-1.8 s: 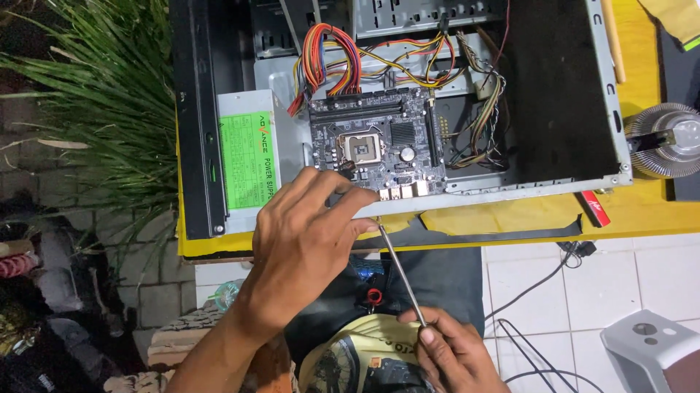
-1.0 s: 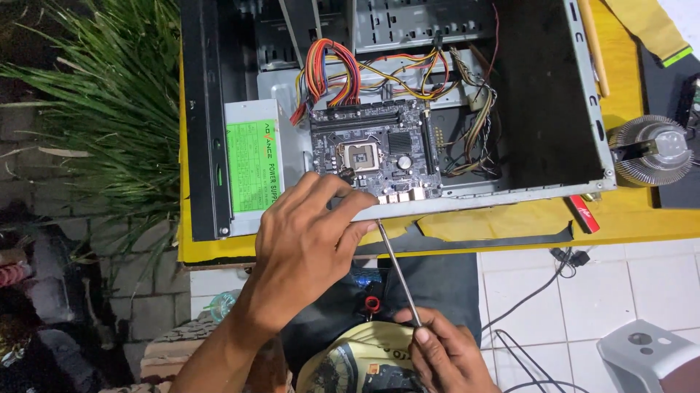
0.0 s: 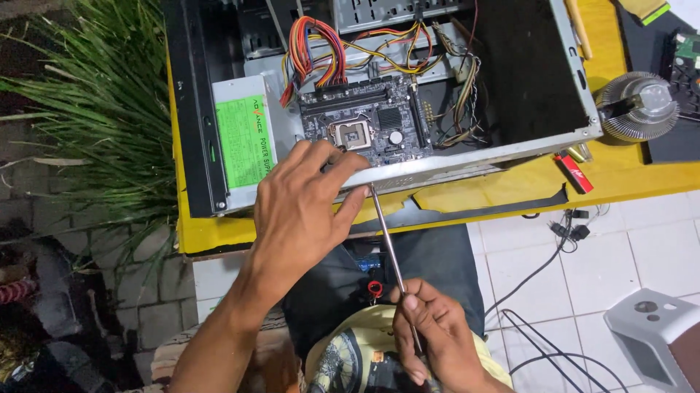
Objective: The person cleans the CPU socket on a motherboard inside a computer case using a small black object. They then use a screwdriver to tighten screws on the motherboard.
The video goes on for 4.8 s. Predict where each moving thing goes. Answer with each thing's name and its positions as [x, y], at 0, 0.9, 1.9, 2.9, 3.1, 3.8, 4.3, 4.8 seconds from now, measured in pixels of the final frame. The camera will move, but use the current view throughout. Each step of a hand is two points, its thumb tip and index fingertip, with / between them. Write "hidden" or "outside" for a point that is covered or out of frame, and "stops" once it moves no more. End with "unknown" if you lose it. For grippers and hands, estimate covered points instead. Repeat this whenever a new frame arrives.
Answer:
long screwdriver with black handle: [402, 290] [400, 291] [399, 290] [405, 291] [404, 289] [407, 300] [425, 309] [427, 298]
right hand: [405, 296]/[388, 303] [395, 284]/[388, 295] [395, 272]/[382, 284] [391, 249]/[375, 243] [388, 242]/[373, 254] [406, 259]/[399, 278] [408, 345]/[391, 324] [425, 340]/[418, 316]

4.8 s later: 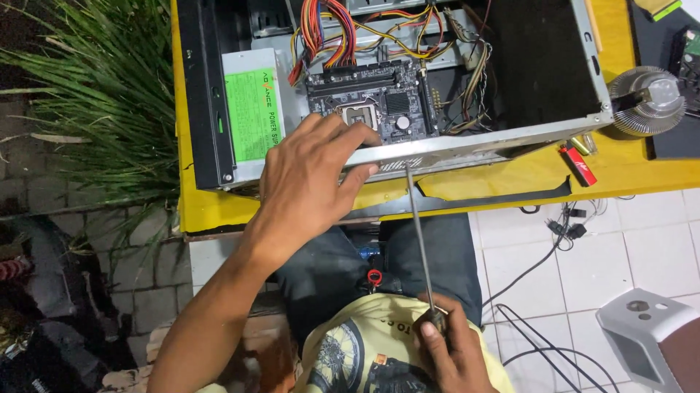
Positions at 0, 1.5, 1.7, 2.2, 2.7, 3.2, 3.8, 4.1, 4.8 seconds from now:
right hand: [425, 324]/[418, 301] [445, 338]/[437, 307] [435, 337]/[427, 313] [438, 338]/[430, 311] [440, 358]/[425, 328] [444, 337]/[423, 332] [443, 325]/[433, 356] [422, 349]/[410, 347] [419, 338]/[406, 337]

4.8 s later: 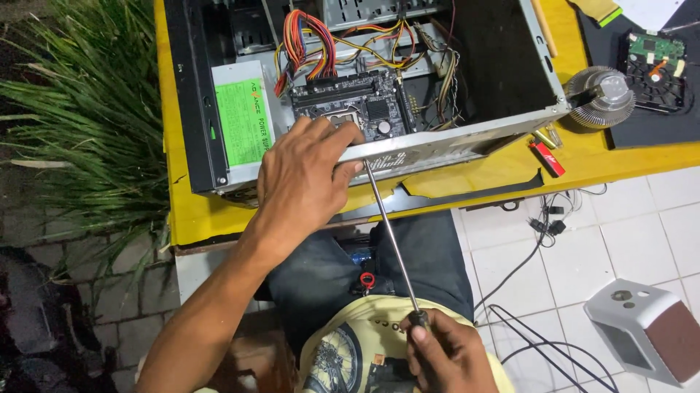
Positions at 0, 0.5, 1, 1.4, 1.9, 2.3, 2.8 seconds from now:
long screwdriver with black handle: [408, 282] [410, 282] [411, 279] [409, 284] [409, 284] [401, 276] [412, 267]
right hand: [414, 327]/[401, 328] [430, 308]/[421, 341] [417, 317]/[427, 345] [421, 319]/[407, 334] [432, 307]/[425, 339] [398, 275]/[389, 292] [384, 185]/[367, 201]

